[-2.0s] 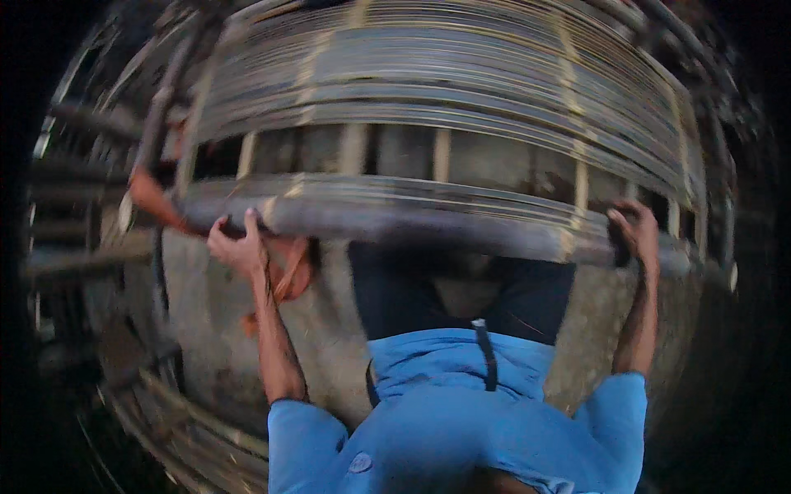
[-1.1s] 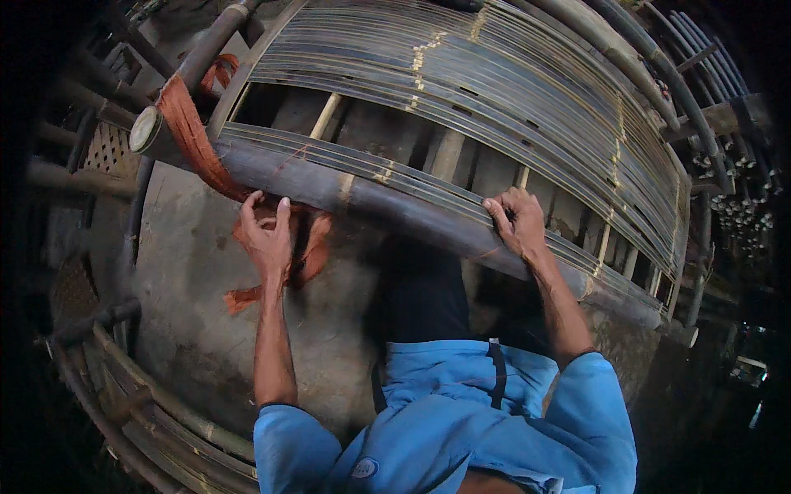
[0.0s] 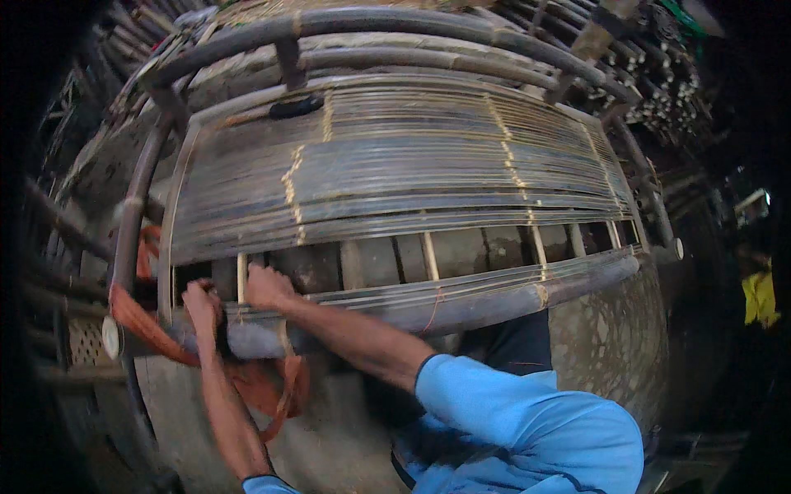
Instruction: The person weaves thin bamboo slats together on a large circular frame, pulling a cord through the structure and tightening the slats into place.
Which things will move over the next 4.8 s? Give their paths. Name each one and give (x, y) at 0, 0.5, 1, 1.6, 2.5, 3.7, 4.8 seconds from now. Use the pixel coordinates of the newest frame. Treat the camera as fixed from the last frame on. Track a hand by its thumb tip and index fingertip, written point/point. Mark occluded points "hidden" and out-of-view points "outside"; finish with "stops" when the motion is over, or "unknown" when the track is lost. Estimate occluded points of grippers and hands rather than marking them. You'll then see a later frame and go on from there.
thin orange cord: (435, 309) (435, 309) (435, 309) (435, 309) hidden (405, 323) (421, 282)
left hand: (203, 294)/(202, 287) (217, 285)/(213, 274) (208, 322)/(193, 304) unknown
right hand: (247, 289)/(252, 281) (251, 283)/(259, 284) (240, 304)/(247, 303) (244, 301)/(250, 291) (265, 311)/(271, 310) (473, 272)/(478, 272) (459, 245)/(449, 250)

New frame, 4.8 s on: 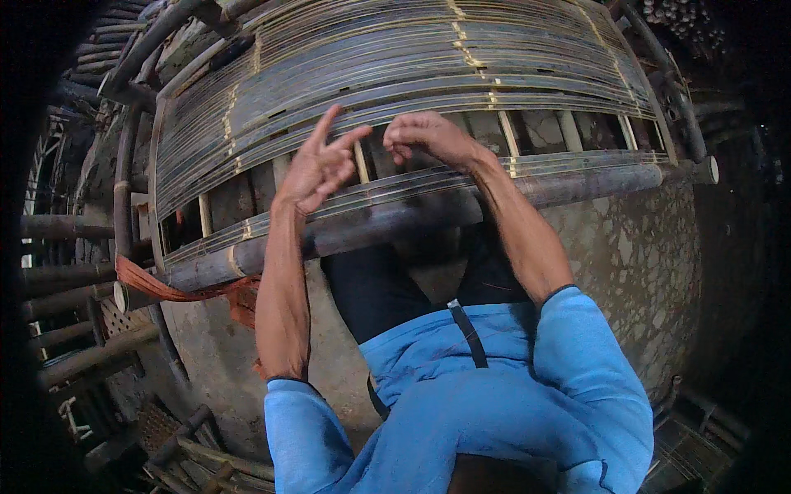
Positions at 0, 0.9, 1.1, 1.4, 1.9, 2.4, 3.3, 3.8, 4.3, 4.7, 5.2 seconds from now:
thin orange cord: (368, 185) (307, 245) (340, 217) (328, 227) (285, 262) (309, 295) (351, 239) (373, 212) stops
thin orange cord: hidden hidden hidden hidden hidden hidden hidden (516, 222) (480, 270) (481, 254) (466, 253)
left hand: (355, 151)/(351, 118) (164, 423)/(157, 421) (195, 332)/(186, 335) (347, 206)/(332, 206) (240, 314)/(274, 330) (285, 358)/(302, 370) (466, 245)/(447, 236) (316, 266)/(321, 273) (507, 192)/(494, 199) (504, 170)/(493, 187) (151, 421)/(155, 429)
right hand: (391, 139)/(384, 147) (389, 140)/(399, 134) (404, 169)/(423, 175) (399, 176)/(419, 177) (401, 171)/(424, 177) (338, 262)/(352, 242) (553, 189)/(571, 193) (512, 243)/(510, 245) (460, 333)/(476, 332) (469, 326)/(478, 323) (442, 330)/(451, 327)

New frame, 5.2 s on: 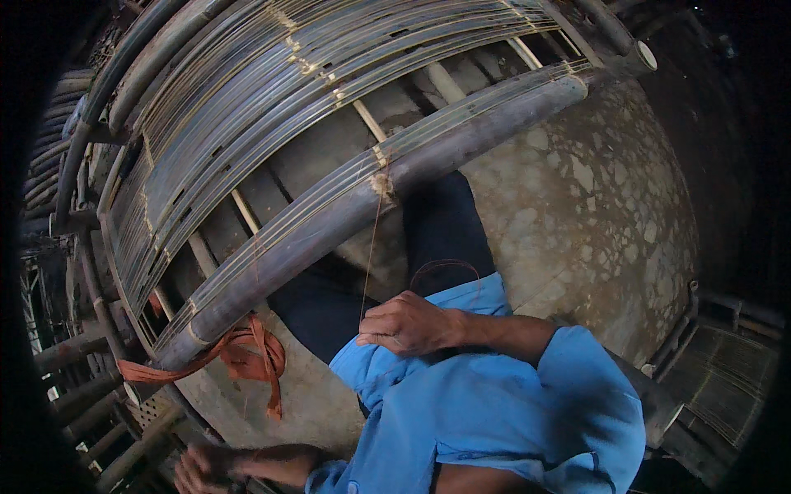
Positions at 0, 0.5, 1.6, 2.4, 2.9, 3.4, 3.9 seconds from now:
thin orange cord: (370, 259) (359, 237) (371, 136) (318, 257) (329, 299) (349, 316) (349, 286)
left hand: (178, 485)/(183, 489) (361, 245)/(361, 245) (368, 139)/(365, 145) (129, 361)/(123, 357) (297, 337)/(282, 285) (302, 447)/(317, 442) (294, 399)/(287, 381)
right hand: (361, 347)/(375, 339) (348, 362)/(365, 351) (383, 131)/(383, 130) (477, 185)/(472, 189) (344, 310)/(350, 302) (360, 282)/(377, 262) (414, 247)/(422, 231)

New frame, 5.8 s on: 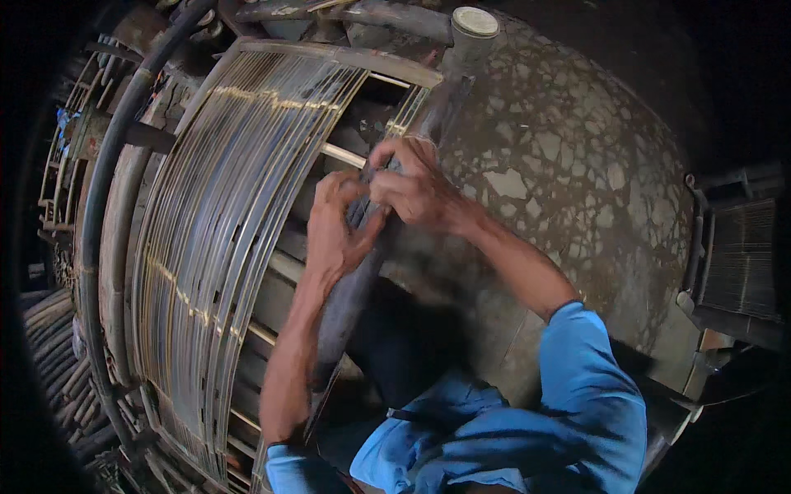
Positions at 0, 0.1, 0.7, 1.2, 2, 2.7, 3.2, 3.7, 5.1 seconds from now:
thin orange cord: (368, 183) (379, 193) (358, 313) (288, 331) (372, 383) (356, 420) hidden hidden hidden
long thin bamboo slat: hidden hidden (250, 334) (250, 334) (250, 334) (250, 334) (263, 334) (286, 342) (283, 354)
left hand: (359, 189)/(345, 174) (373, 217)/(363, 195) (364, 332)/(355, 320) (135, 403)/(132, 406) (356, 471)/(348, 447) (268, 426)/(269, 435) (252, 372)/(243, 367) (274, 384)/(267, 383) (292, 380)/(258, 359)
right hand: (375, 184)/(375, 179) (399, 202)/(398, 201) (379, 327)/(382, 317) (434, 289)/(435, 275) (396, 371)/(410, 351) (455, 330)/(475, 312) (342, 167)/(342, 134) (359, 153)/(372, 137) (340, 284)/(348, 278)

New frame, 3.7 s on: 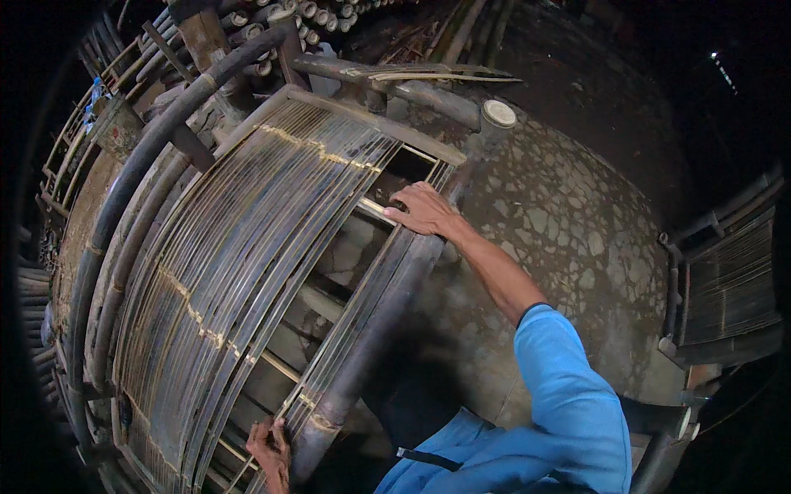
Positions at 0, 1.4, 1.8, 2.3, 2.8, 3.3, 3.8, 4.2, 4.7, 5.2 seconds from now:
thin orange cord: hidden hidden (345, 254) (380, 220) (412, 230) (416, 298) (412, 390) (386, 418) (411, 224) (407, 219)
left hand: (278, 421)/(271, 420) (308, 413)/(274, 388) (305, 301)/(311, 296) (381, 225)/(380, 229) (426, 241)/(416, 210) (409, 315)/(410, 302) (374, 379)/(365, 361) outside/(172, 490) (349, 300)/(337, 285) (394, 230)/(404, 238)
right hand: (387, 214)/(396, 203) (393, 305)/(396, 303) (398, 220)/(394, 214) (392, 216)/(386, 217) (420, 224)/(417, 223) (421, 295)/(421, 289) (450, 404)/(445, 390) (530, 310)/(537, 306) (423, 233)/(431, 217) (413, 207)/(413, 218)

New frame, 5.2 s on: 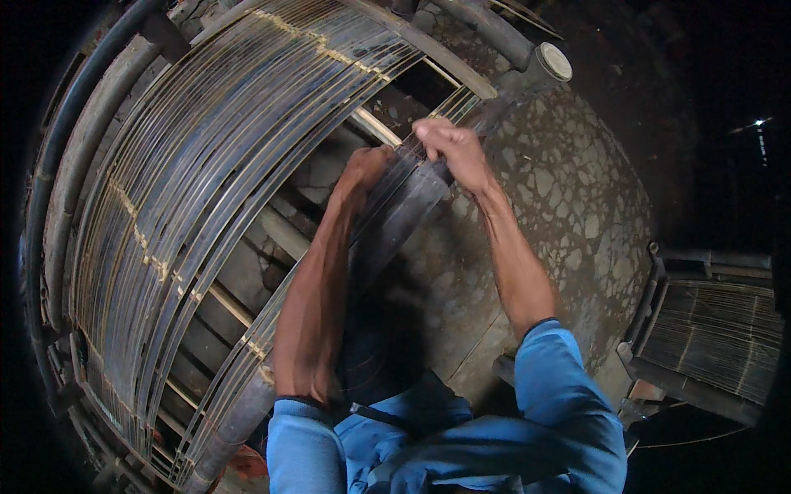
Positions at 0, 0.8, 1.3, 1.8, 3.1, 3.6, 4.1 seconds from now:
thin orange cord: hidden hidden (333, 389) (303, 357) (264, 312) (286, 433) (316, 444)
thin orange cord: (410, 146) (412, 171) hidden hidden hidden hidden hidden
left hand: (388, 154)/(398, 164) (389, 159)/(380, 169) (309, 402)/(294, 418) (301, 400)/(320, 392) (254, 349)/(242, 347) (186, 490)/(183, 493) (187, 459)/(175, 447)
right hand: (420, 132)/(417, 145) (437, 126)/(425, 139) (490, 206)/(493, 207) (296, 363)/(269, 344) (244, 353)/(241, 344) (407, 370)/(410, 371) (303, 346)/(306, 318)

